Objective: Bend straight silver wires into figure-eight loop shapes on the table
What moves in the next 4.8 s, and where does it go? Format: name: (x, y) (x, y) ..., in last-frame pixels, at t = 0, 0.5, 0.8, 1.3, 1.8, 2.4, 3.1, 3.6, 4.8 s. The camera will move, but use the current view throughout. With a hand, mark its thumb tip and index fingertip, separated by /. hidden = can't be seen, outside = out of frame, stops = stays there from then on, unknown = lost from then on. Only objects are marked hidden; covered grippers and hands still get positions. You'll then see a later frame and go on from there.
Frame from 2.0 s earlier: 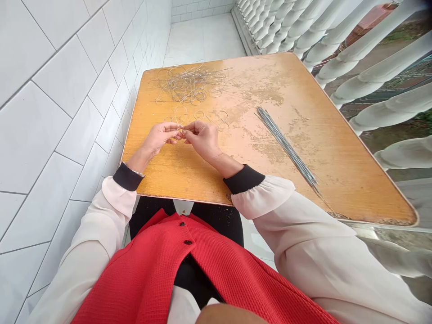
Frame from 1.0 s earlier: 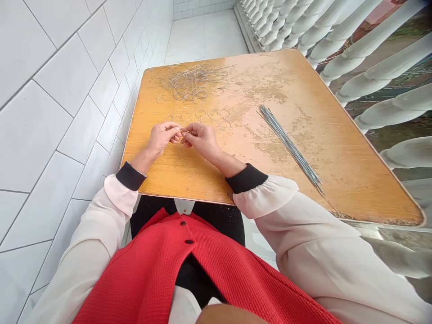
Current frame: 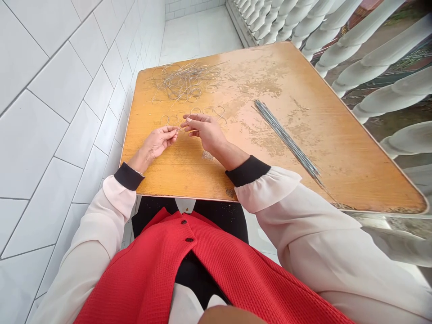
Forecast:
left hand: (176, 132)/(177, 129) (175, 129)/(175, 126) (176, 129)/(175, 126) (175, 123)/(175, 126) (174, 124)/(174, 127) (171, 122)/(172, 125) (180, 126)/(180, 132) (175, 125)/(175, 131) (179, 133)/(178, 134)
right hand: (184, 121)/(183, 118) (177, 127)/(180, 130) (179, 127)/(179, 129) (180, 132)/(178, 136) (176, 134)/(179, 137) (174, 134)/(180, 139) (172, 133)/(179, 139) (174, 132)/(177, 136) (180, 130)/(181, 139)

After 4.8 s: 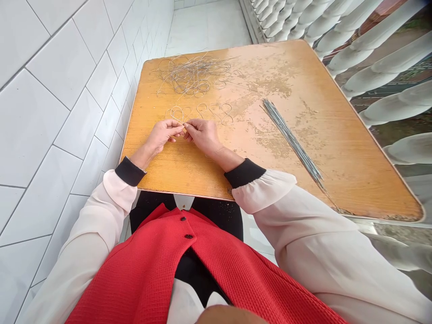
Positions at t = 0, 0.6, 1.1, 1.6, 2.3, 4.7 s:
thin silver wire: (180, 120) (177, 125) (158, 120) (159, 119) stops
left hand: (183, 128)/(182, 130) (177, 125)/(176, 127) (157, 123)/(156, 124) unknown
right hand: (184, 125)/(185, 134) (182, 131)/(185, 137) (193, 122)/(194, 130) (193, 124)/(193, 132) (183, 137)/(187, 145) unknown

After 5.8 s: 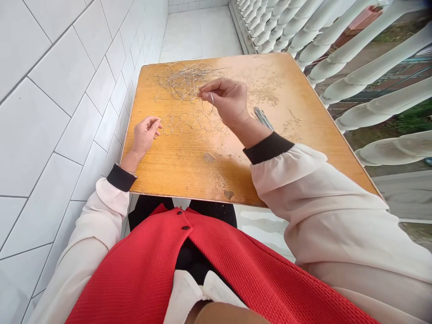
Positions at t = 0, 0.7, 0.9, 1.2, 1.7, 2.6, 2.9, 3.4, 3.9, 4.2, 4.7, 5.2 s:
thin silver wire: (210, 101) (185, 125) (180, 126) (176, 117) (180, 121) (192, 133) (205, 126) (172, 135) (158, 123) (160, 129) (164, 125) (150, 108)
left hand: (159, 121)/(160, 125) (186, 125)/(185, 130) (176, 127)/(177, 131) (174, 128)/(176, 134) (167, 117)/(167, 122) (193, 141)/(181, 154) (194, 147)/(176, 158) (177, 121)/(176, 127) (154, 110)/(153, 117) (147, 109)/(146, 114) (138, 109)/(138, 111) (153, 105)/(152, 112)
right hand: (203, 95)/(205, 92) (185, 122)/(188, 120) (186, 118)/(185, 122) (177, 135)/(183, 132) (188, 123)/(193, 120) (193, 113)/(195, 117) (205, 105)/(205, 109) (176, 142)/(173, 146) (178, 148)/(170, 150) (182, 147)/(175, 148) (182, 134)/(182, 137) (211, 103)/(204, 102)

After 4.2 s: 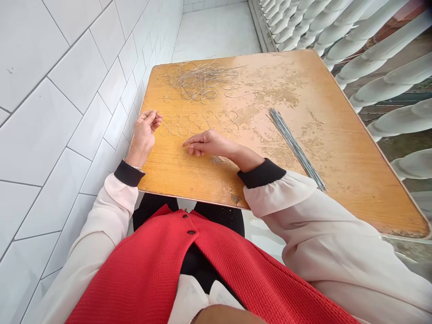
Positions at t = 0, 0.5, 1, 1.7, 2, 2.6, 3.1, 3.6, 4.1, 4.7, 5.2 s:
thin silver wire: (168, 129) (172, 124) (159, 108) (177, 117) (177, 124) (188, 147) (192, 135) (189, 131) (189, 132) (187, 140) (190, 144)
left hand: (155, 109)/(155, 114) (146, 108)/(147, 110) (161, 105)/(161, 112) (189, 130)/(189, 134) (190, 129)/(186, 134) (174, 138)/(177, 140) (173, 139)/(176, 143) (166, 131)/(171, 132) (169, 137)/(172, 141) (173, 137)/(173, 145) (180, 126)/(181, 133)
right hand: (189, 148)/(182, 148) (190, 134)/(190, 137) (222, 103)/(214, 102) (183, 140)/(185, 148) (184, 149)/(186, 155) (191, 150)/(190, 157) (208, 138)/(202, 142) (211, 140)/(205, 143) unknown

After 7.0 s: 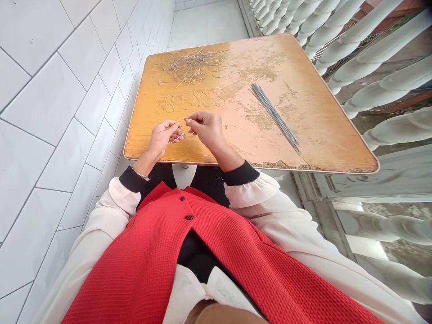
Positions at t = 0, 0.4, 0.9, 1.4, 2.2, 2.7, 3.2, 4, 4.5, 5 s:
left hand: (180, 120)/(179, 128) (184, 123)/(183, 130) (186, 137)/(185, 128) (184, 138)/(188, 131) (186, 139)/(188, 135) (183, 142)/(188, 139) (182, 128)/(181, 129) (181, 127)/(182, 128) (183, 125)/(181, 129) (186, 133)/(186, 135)
right hand: (184, 119)/(184, 122) (186, 117)/(183, 121) (187, 115)/(184, 120) (184, 117)/(184, 122) (187, 117)/(185, 124) (181, 124)/(188, 126) (194, 123)/(191, 120) (182, 145)/(177, 146) (188, 134)/(183, 139) (189, 132)/(187, 125)

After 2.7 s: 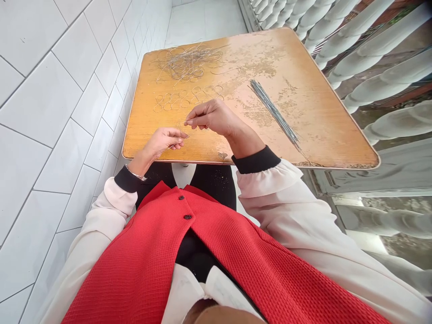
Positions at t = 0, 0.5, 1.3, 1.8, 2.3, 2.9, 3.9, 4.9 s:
thin silver wire: (185, 128) (180, 120) (178, 120) (178, 121) (181, 121) (181, 127) (186, 124) (188, 127)
left hand: (182, 141)/(187, 138) (180, 127)/(180, 128) (180, 125)/(180, 127) (182, 124)/(180, 128) (185, 131)/(184, 134) (182, 143)/(182, 143) (180, 143)/(181, 140) (178, 136)/(173, 145)
right hand: (180, 122)/(186, 125) (192, 122)/(189, 118) (181, 144)/(175, 145) (186, 133)/(181, 138) (187, 130)/(186, 124) (184, 117)/(185, 121) (190, 115)/(192, 123) (189, 122)/(195, 128)

